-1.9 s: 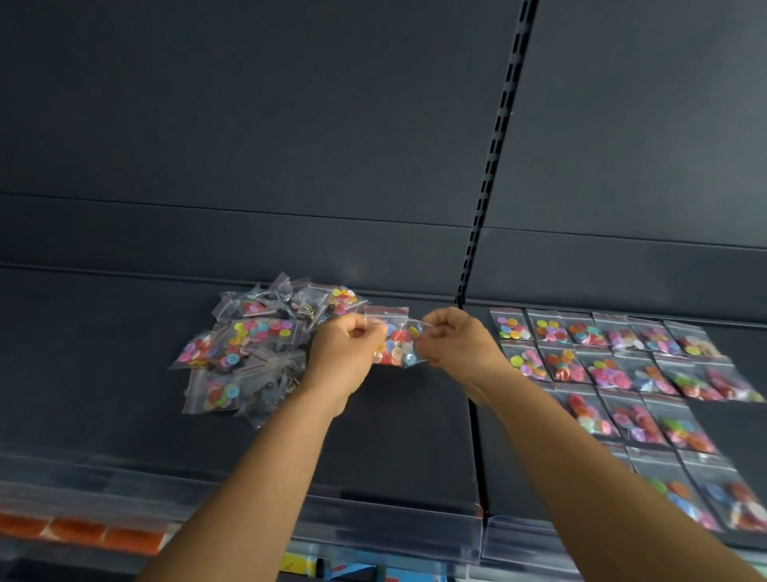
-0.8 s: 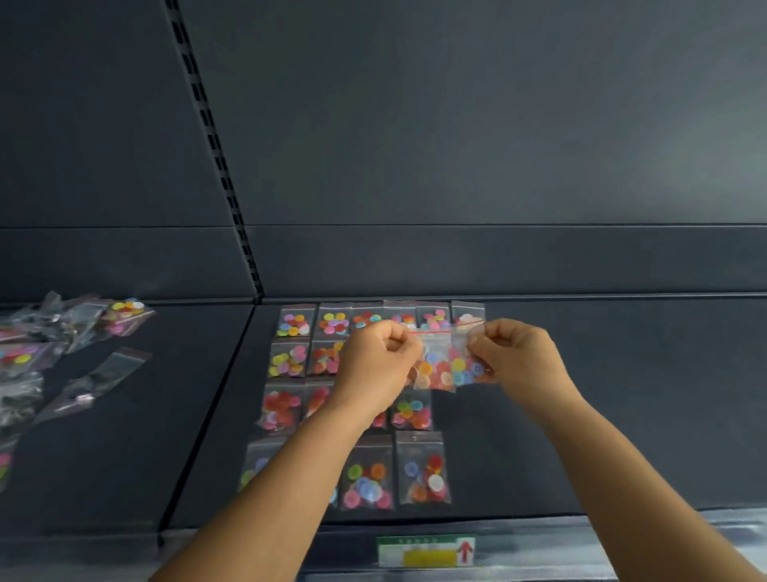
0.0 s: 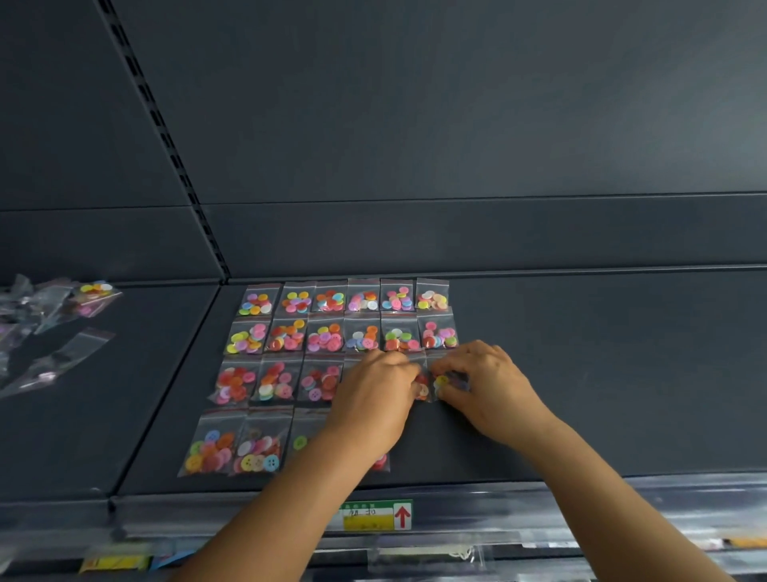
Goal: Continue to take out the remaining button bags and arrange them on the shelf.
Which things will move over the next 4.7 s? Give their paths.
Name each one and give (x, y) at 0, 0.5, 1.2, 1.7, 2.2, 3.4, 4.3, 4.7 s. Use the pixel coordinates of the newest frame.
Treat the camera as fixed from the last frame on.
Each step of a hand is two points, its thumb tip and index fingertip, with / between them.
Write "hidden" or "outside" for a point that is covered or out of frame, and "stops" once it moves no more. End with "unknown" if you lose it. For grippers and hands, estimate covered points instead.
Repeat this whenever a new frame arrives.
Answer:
bag of colorful buttons: outside outside outside outside outside outside (180, 330) (355, 354)
bag of colorful buttons: hidden outside outside outside outside outside (207, 315) (386, 327)
left hand: (420, 374)/(422, 359) (397, 362)/(397, 328) (89, 358)/(81, 308) outside outside outside (190, 306)/(197, 313) (372, 334)/(369, 312)
right hand: (441, 383)/(428, 373) (410, 366)/(403, 337) (103, 367)/(121, 308) outside/(6, 347) outside outside (220, 311)/(207, 327) (386, 328)/(383, 335)

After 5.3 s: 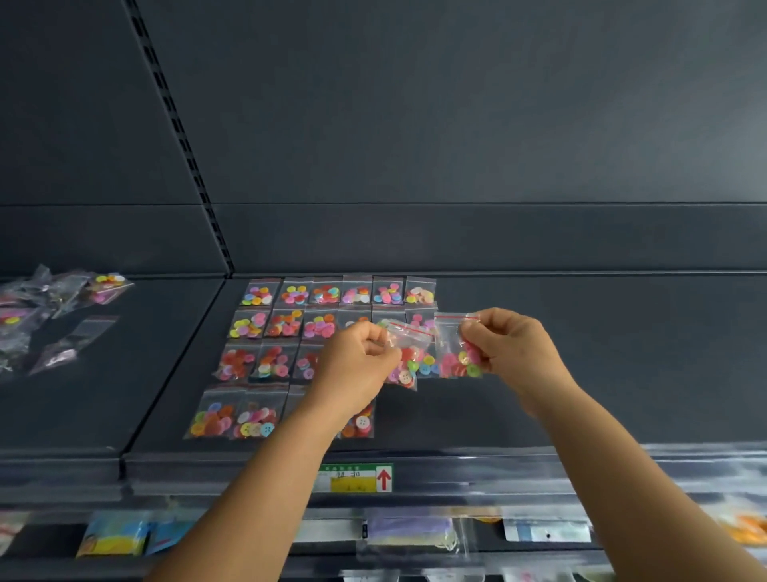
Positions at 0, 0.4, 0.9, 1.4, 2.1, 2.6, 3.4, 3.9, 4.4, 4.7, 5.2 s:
bag of colorful buttons: (406, 355) (404, 398) (411, 409) (405, 415) stops
bag of colorful buttons: (459, 348) (446, 403) stops
bag of colorful buttons: outside outside outside outside outside outside outside outside outside outside (68, 282)
bag of colorful buttons: (2, 318) (2, 318) (2, 318) (2, 318) (2, 318) (2, 318) (2, 318) outside (26, 312) (10, 297) (92, 269)
left hand: (398, 348)/(396, 343) (404, 385)/(393, 356) (415, 405)/(420, 376) (419, 390)/(405, 343) (399, 379)/(389, 334) (226, 358)/(205, 301) outside outside outside outside (70, 268)/(64, 266)
right hand: (464, 323)/(460, 338) (446, 375)/(451, 371) (435, 408)/(430, 403) (422, 392)/(415, 358) (397, 370)/(386, 336) (237, 359)/(239, 297) outside outside (17, 316)/(25, 302) (17, 297)/(14, 290) (98, 258)/(85, 256)

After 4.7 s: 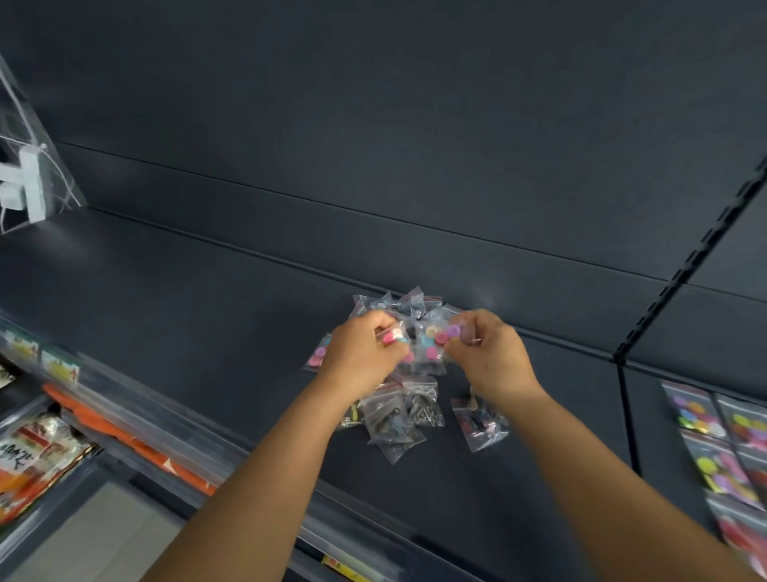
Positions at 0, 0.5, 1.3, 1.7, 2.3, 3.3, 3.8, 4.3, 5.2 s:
bag of colorful buttons: (395, 340) (544, 357) outside outside outside outside outside outside outside
bag of colorful buttons: (437, 337) (597, 358) outside outside outside outside outside outside outside
left hand: (403, 343)/(400, 334) (566, 348)/(559, 343) outside outside outside outside outside outside (717, 560)/(663, 461)
right hand: (448, 341)/(450, 334) (608, 347)/(597, 342) outside outside outside outside outside outside (728, 571)/(701, 466)

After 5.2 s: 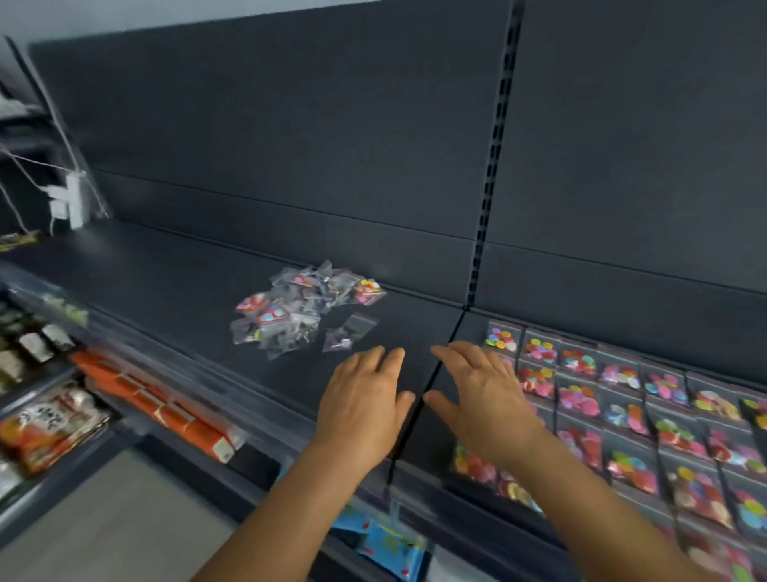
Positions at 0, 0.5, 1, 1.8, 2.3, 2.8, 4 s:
bag of colorful buttons: (272, 317) (272, 317) (258, 301) (253, 298) (260, 278) (373, 305) (694, 386)
bag of colorful buttons: (252, 304) (252, 304) (254, 302) (258, 300) (278, 267) (386, 295) (740, 409)
left hand: (415, 379)/(401, 329) (267, 340)/(256, 300) (248, 307)/(257, 287) (252, 303)/(248, 299) (265, 284)/(266, 275) (384, 308)/(385, 304) (730, 394)/(728, 392)
right hand: (422, 386)/(431, 335) (286, 348)/(299, 308) (274, 311)/(265, 304) (268, 303)/(259, 297) (296, 287)/(293, 280) (395, 315)/(387, 309) (756, 399)/(738, 404)

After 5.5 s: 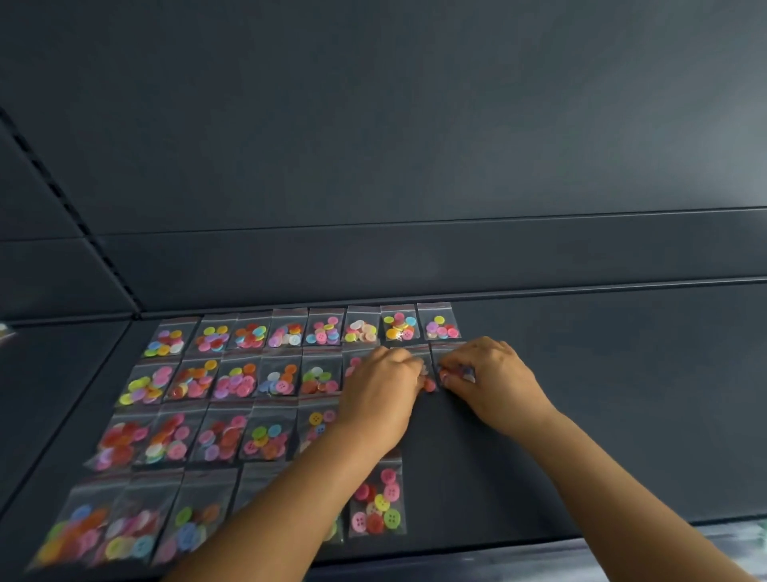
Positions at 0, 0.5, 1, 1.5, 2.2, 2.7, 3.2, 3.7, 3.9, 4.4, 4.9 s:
bag of colorful buttons: (422, 371) (418, 367) (394, 367) stops
bag of colorful buttons: (454, 367) (448, 363) (430, 367) stops
left hand: (422, 368)/(425, 353) (410, 368)/(416, 348) (372, 364)/(359, 317) (102, 442)/(81, 373) outside outside outside outside outside outside outside
right hand: (444, 372)/(443, 373) (438, 365)/(436, 365) (378, 370)/(379, 317) (109, 457)/(118, 373) outside outside outside outside outside outside outside

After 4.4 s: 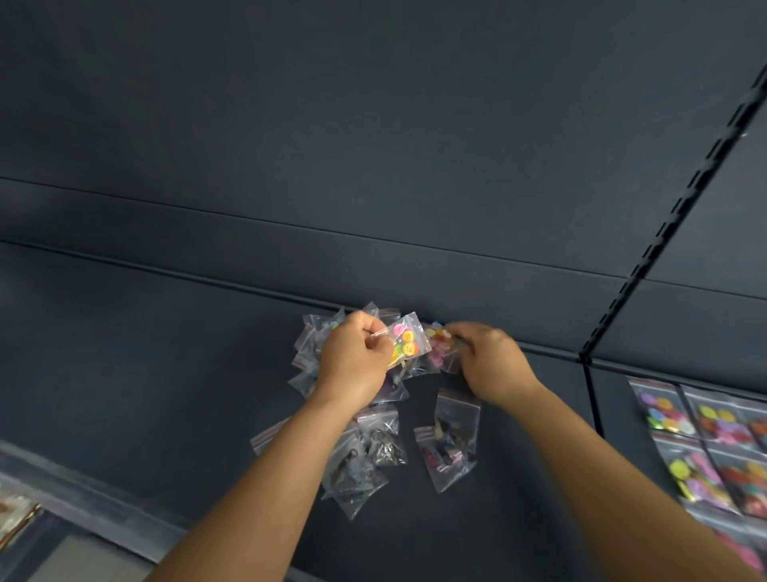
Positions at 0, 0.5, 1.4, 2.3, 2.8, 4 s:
bag of colorful buttons: (405, 341) (405, 355) (470, 398) outside outside outside
bag of colorful buttons: (441, 343) (449, 370) (525, 397) outside outside outside
left hand: (383, 336)/(388, 332) (386, 352)/(397, 337) (463, 387)/(467, 388) outside outside outside
right hand: (467, 346)/(444, 332) (457, 365)/(441, 350) (537, 384)/(556, 413) outside outside outside

